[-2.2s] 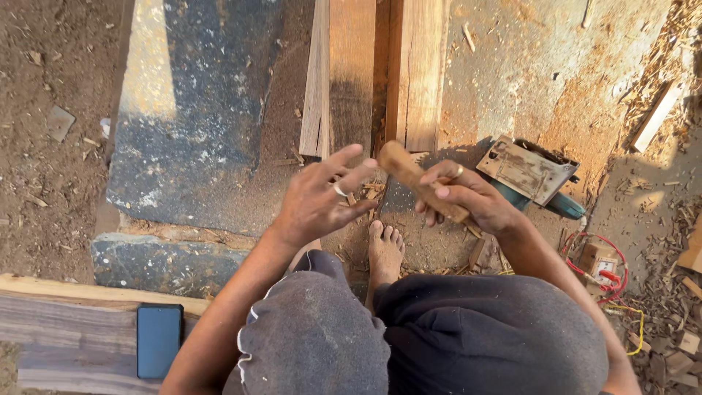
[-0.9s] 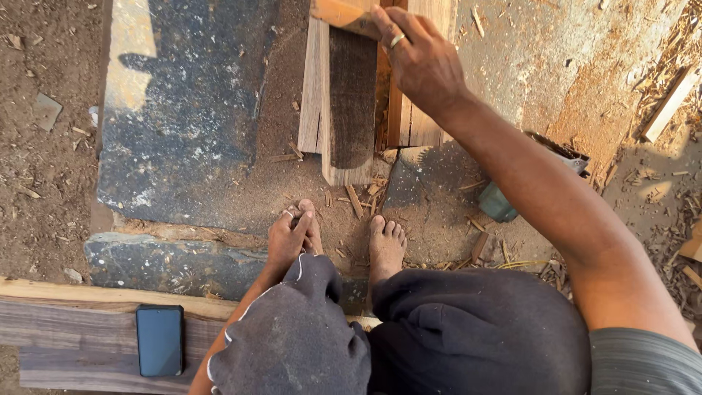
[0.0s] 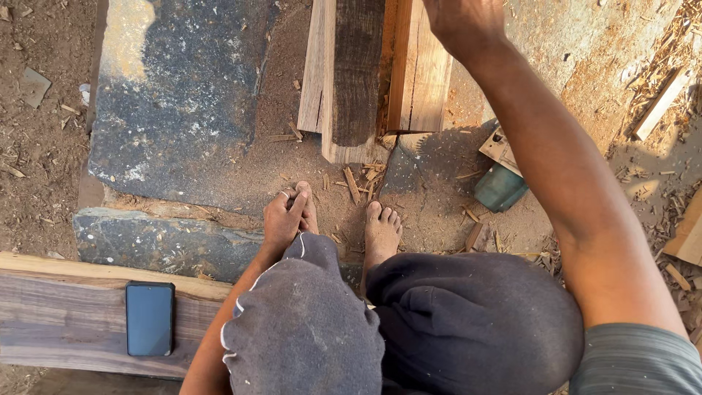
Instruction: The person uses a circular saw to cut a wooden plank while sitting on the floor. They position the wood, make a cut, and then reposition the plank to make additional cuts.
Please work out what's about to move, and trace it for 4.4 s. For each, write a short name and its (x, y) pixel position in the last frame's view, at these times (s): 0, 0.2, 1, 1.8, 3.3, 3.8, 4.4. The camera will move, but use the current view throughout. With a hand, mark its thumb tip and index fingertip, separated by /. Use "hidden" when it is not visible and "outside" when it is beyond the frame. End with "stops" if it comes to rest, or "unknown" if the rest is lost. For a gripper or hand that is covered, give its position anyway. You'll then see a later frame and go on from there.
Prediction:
small wooden marking gauge: (372, 10) (372, 16) (348, 94) (460, 101) (393, 148) (456, 149) (472, 172)
thick wooden plank with a dark patch: (354, 81) (354, 81) (354, 81) (354, 81) (354, 61) (397, 62) (403, 81)
left hand: (305, 191)/(305, 200) (303, 192)/(305, 201) (303, 194)/(306, 201) (298, 191)/(300, 201) (357, 172)/(314, 126) (386, 174)/(387, 121) (325, 148)/(324, 112)

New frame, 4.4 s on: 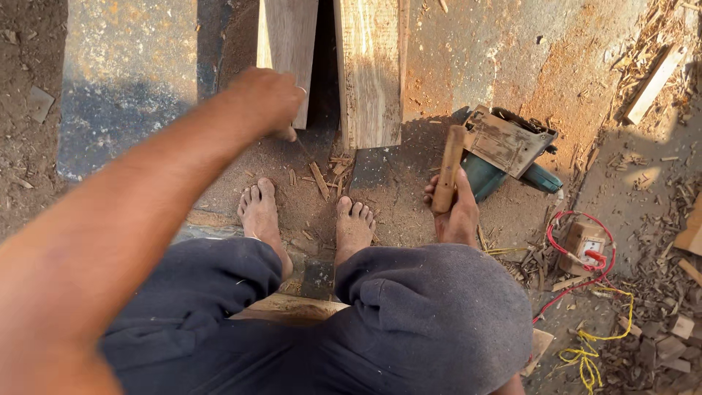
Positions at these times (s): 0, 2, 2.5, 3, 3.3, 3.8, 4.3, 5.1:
small wooden marking gauge: (449, 168) (382, 125) (379, 132) (372, 114) (389, 201) (386, 213) stops
thick wooden plank with a dark patch: (370, 74) (371, 111) (371, 115) (367, 131) (373, 120) (374, 77) (381, 34) (384, 20)
teal circular saw: (506, 151) (506, 151) (506, 151) (506, 151) (506, 151) (506, 151) (503, 155) (484, 156)
left hand: (290, 143)/(290, 107) (377, 166)/(335, 107) (375, 164)/(334, 103) (371, 161)/(336, 99) (367, 159)/(341, 105) (367, 111)/(342, 66) (375, 64)/(350, 39) (374, 62)/(357, 46)
right hand: (463, 174)/(444, 169) (348, 135)/(378, 112) (347, 143)/(379, 122) (341, 119)/(373, 105) (365, 201)/(389, 191) (533, 207)/(541, 204) (561, 159)/(524, 170) (519, 158)/(521, 140)

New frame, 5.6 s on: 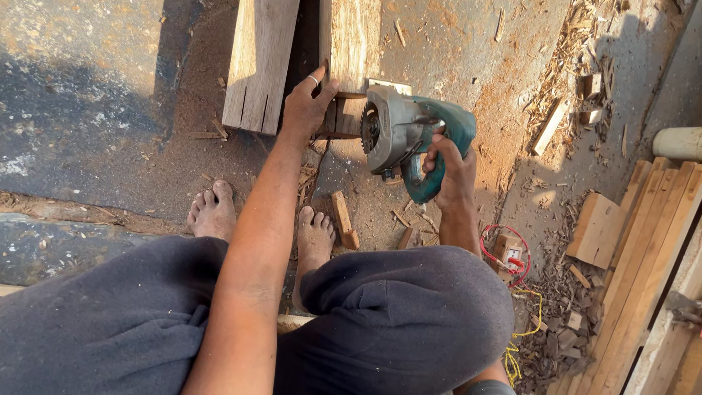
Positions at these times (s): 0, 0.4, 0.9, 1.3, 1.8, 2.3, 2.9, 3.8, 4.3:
thick wooden plank with a dark patch: (352, 46) (355, 49) (357, 52) (360, 51) (367, 53) (368, 48) (370, 39) (368, 18) (371, 17)
teal circular saw: (417, 137) (417, 132) (417, 126) (412, 122) (413, 116) (417, 109) (419, 97) (422, 91) (423, 89)
left hand: (340, 80)/(322, 68) (344, 77)/(326, 60) (349, 76)/(331, 60) (352, 76)/(334, 60) (356, 77)/(337, 64) (357, 77)/(342, 54) stops
right hand: (437, 139)/(436, 134) (438, 136)/(438, 119) (438, 135)/(440, 120) (437, 135)/(439, 125) (440, 131)/(443, 124) (443, 122)/(446, 113) (446, 110)/(449, 100) (448, 102)/(450, 97) (448, 103)/(449, 88)

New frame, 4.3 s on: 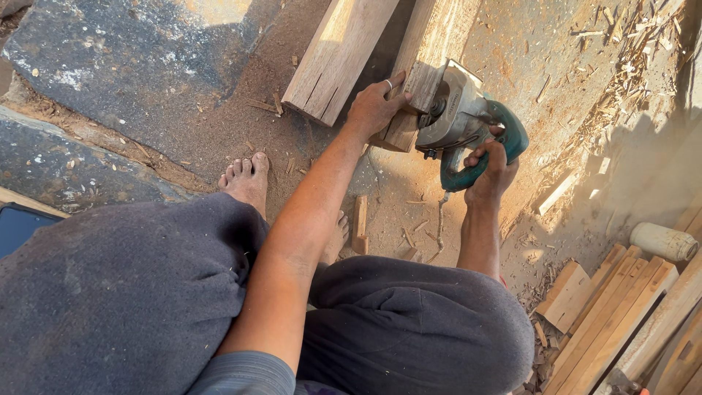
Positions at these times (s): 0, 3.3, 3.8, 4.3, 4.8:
right hand: (489, 142)/(492, 130) (503, 135)/(494, 139) (508, 128)/(498, 130) (506, 121)/(498, 126) (505, 120)/(496, 125)

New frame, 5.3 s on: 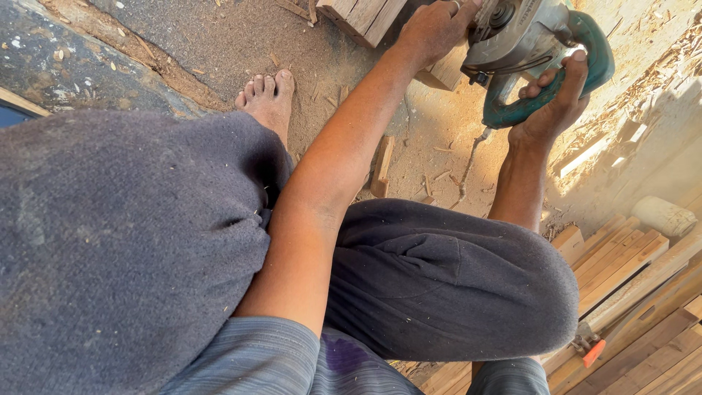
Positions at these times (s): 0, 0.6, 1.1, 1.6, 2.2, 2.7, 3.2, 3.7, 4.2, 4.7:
thick wooden plank with a dark patch: hidden outside outside outside outside outside outside outside (529, 35) (529, 35)
teal circular saw: (534, 49) (498, 121) (483, 130) (489, 134) (522, 141) stops
left hand: outside/(470, 15) outside outside (452, 4)/outside (433, 56)/outside (422, 18)/(404, 16) (376, 32)/(373, 55) (426, 60)/(402, 59) (404, 59)/(387, 27) (384, 29)/(375, 12)
right hand: (578, 58)/(560, 63) (521, 148)/(525, 131) (505, 163)/(500, 153) (519, 152)/(506, 149) (496, 142)/(500, 134) (448, 21)/(477, 22) (402, 76)/(466, 38) (463, 98)/(506, 53) (466, 110)/(470, 91) (354, 176)/(368, 166)

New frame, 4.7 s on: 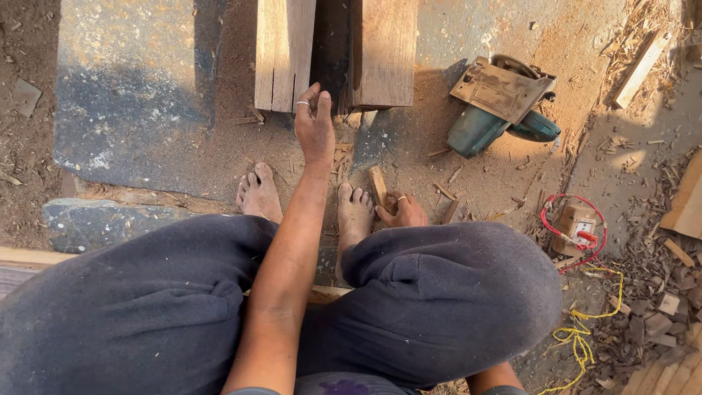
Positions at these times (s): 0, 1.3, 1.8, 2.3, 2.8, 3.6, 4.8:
small wooden marking gauge: (381, 191) (389, 95) (374, 107) (374, 102) (375, 101) (372, 97) hidden
left hand: (324, 88)/(318, 79) (380, 110)/(364, 88) (390, 124)/(359, 106) (390, 123)/(358, 104) (390, 113)/(358, 96) (386, 116)/(355, 98) (348, 159)/(333, 147)
right hand: (376, 208)/(388, 193) (416, 73)/(415, 52) (451, 59)/(408, 51) (457, 62)/(413, 51) (462, 63)/(416, 47) (464, 65)/(418, 44) (358, 134)/(366, 128)

